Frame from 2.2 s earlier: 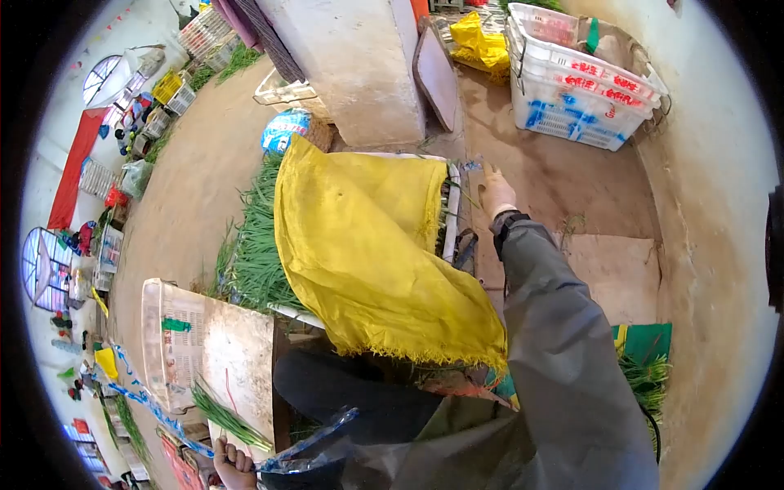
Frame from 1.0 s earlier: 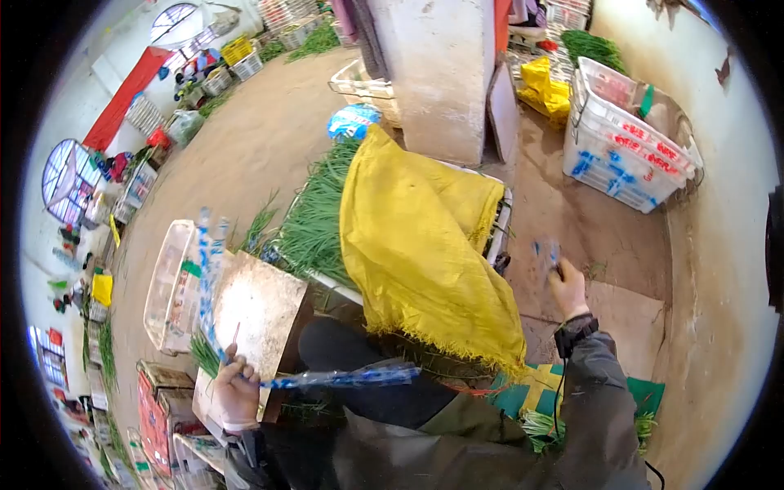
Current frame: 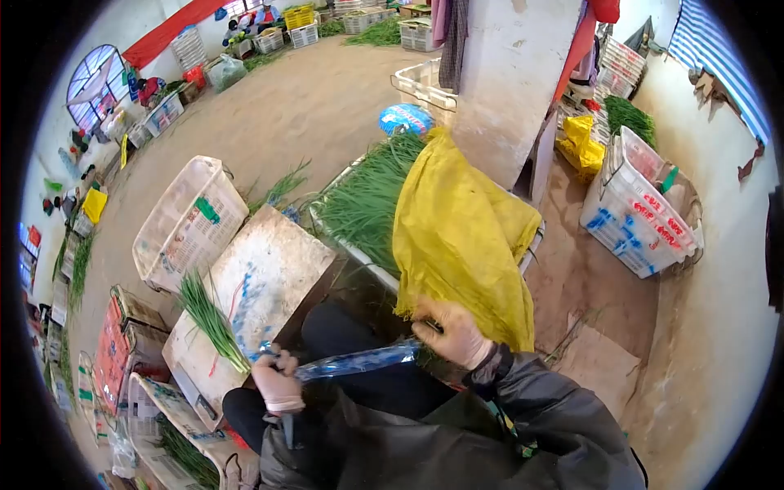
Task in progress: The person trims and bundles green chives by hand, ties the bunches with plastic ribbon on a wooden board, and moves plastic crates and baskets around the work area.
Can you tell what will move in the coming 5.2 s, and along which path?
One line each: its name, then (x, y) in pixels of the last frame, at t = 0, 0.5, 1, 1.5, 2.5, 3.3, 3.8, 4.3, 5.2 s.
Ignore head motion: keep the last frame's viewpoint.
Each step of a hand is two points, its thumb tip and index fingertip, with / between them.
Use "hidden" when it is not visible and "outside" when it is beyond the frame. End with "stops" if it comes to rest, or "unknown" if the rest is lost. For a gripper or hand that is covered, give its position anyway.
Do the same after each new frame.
yellow woven sack: (463, 239) (461, 230) (571, 181) (504, 167) stops
long blue plastic strip: (284, 365) (284, 374) (291, 370) (313, 345) (295, 372) (384, 367) (293, 362) (317, 387) (322, 385)
left hand: (277, 354)/(273, 348) (267, 370)/(265, 361) (267, 374)/(264, 365) (297, 374)/(291, 356) (293, 393)/(302, 377) (334, 430)/(338, 408) (269, 392)/(262, 391) (297, 404)/(291, 398) (245, 332)/(255, 326)
right hand: (413, 338)/(410, 306) (463, 299)/(458, 285) (683, 226)/(688, 222) (353, 411)/(308, 367) (289, 404)/(290, 409) (306, 417)/(299, 407) (295, 404)/(304, 399) (291, 418)/(281, 385) (260, 344)/(239, 328)

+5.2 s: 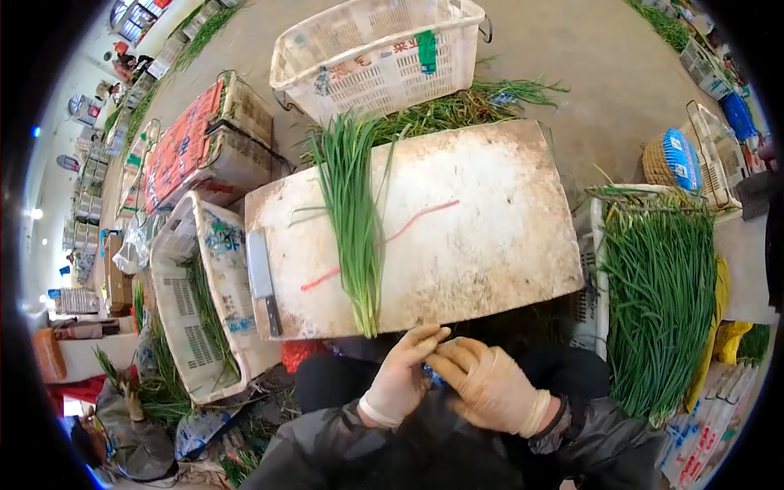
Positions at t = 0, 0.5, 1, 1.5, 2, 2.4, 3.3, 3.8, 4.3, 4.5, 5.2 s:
long blue plastic strip: (432, 374) (469, 366) (552, 331) (557, 147) stops
empty white crate with green tag: (377, 59) (377, 59) (377, 59) (377, 59) (374, 57) (380, 71) (497, 21) hidden (739, 134) (729, 152) (707, 144)
left hand: (428, 340)/(444, 329) (462, 336)/(483, 334) (457, 259)/(446, 259) (469, 136)/(448, 117) (464, 135)/(444, 122) (464, 136)/(445, 124) (463, 141)/(445, 127) (469, 117)/(453, 105) (592, 67)/(560, 31) unknown
right hand: (451, 397)/(434, 358) (484, 347)/(489, 334) (611, 262)/(614, 273) (572, 116)/(583, 99) (453, 38)/(434, 17) (408, 49)/(412, 40) outside unknown

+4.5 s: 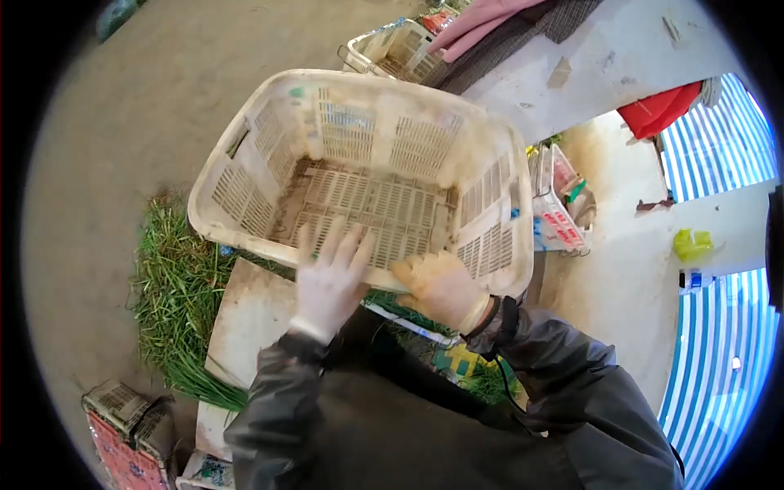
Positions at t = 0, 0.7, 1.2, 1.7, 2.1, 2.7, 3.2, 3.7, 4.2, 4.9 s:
empty white crate with green tag: (365, 184) (346, 185) (336, 178) (334, 178) (311, 186) (314, 179) (289, 182) (259, 172) (137, 193) (130, 284)
left hand: (357, 280)/(355, 244) (322, 258)/(310, 243) (326, 255)/(312, 248) (327, 260)/(315, 246) (327, 254)/(308, 246) (324, 243)/(303, 235) (271, 281)/(237, 264) (268, 348)/(238, 351) (264, 351)/(240, 351) (260, 353)/(239, 350)
right hand: (404, 296)/(409, 269) (435, 286)/(449, 268) (436, 266)/(445, 245) (436, 263)/(442, 239) (436, 266)/(443, 245) (419, 254)/(430, 241) (401, 216)/(408, 200) (245, 48)/(240, 38) (77, 129)/(74, 120) (204, 277)/(200, 271)

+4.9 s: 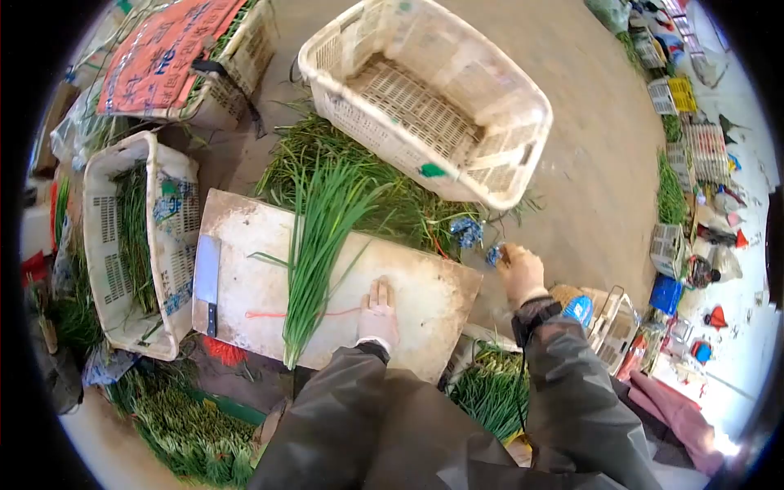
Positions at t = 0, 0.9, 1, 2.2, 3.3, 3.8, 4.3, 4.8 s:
bunch of green chives: (315, 257) (315, 257) (315, 257) (315, 257) (298, 279) (294, 286) (295, 287) (292, 280)
left hand: (391, 317)/(388, 286) (377, 412)/(372, 392) (356, 416)/(350, 399) (302, 362)/(278, 330) (269, 326)/(275, 320) (270, 332)/(280, 328) (271, 340)/(285, 337) (274, 336)/(273, 338)
right hand: (498, 262)/(502, 254) (330, 462)/(325, 455) (326, 471)/(321, 467) (308, 437)/(317, 432) (303, 351)/(310, 346) (286, 347)/(296, 341) (280, 347)/(287, 339) (287, 337)/(298, 331)

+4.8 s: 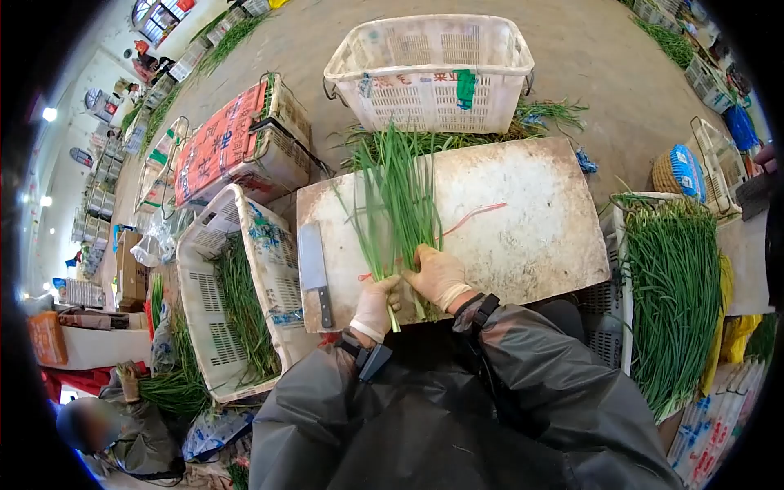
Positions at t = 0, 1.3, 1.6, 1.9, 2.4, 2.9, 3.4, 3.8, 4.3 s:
bunch of green chives: (397, 220) (406, 216) (406, 212) (407, 210) (415, 216) (414, 217) (418, 222) (409, 218) (416, 209)
single chive leaf: hidden hidden hidden hidden (469, 174) (464, 350) hidden hidden hidden
left hand: (394, 273)/(393, 277) (420, 265)/(418, 264) (423, 261)/(421, 260) (424, 262)/(422, 264) (433, 264)/(421, 263) (430, 258)/(412, 252) (406, 264)/(407, 260) (388, 256)/(382, 247) (438, 253)/(404, 225)
right hand: (409, 268)/(420, 262) (432, 258)/(437, 251) (425, 247)/(432, 242) (421, 240)/(427, 239) (438, 251)/(437, 249) (494, 343)/(490, 331) (461, 260)/(462, 252) (467, 235)/(462, 231) (479, 250)/(475, 246)

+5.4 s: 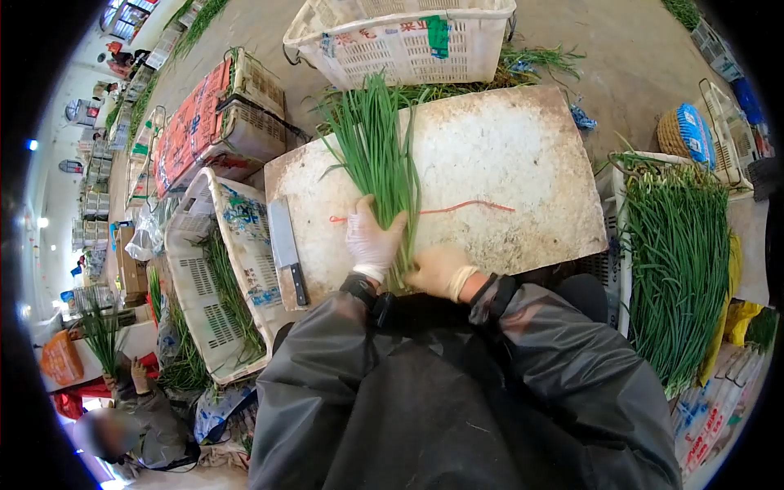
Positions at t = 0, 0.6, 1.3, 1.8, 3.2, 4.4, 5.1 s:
bunch of green chives: (383, 178) (380, 181) (385, 184) (385, 182) (369, 153) (373, 160) (378, 167)
left hand: (404, 215)/(370, 197) (394, 216)/(367, 197) (373, 214)/(358, 198) (352, 222)/(345, 212) (410, 207)/(372, 169) (409, 206)/(375, 171) (408, 208)/(388, 178)
right hand: (409, 270)/(424, 266) (404, 227)/(411, 212) (436, 210)/(428, 200) (453, 195)/(448, 186) (384, 113)/(374, 94) (438, 89)/(434, 66) (389, 165)/(378, 156)

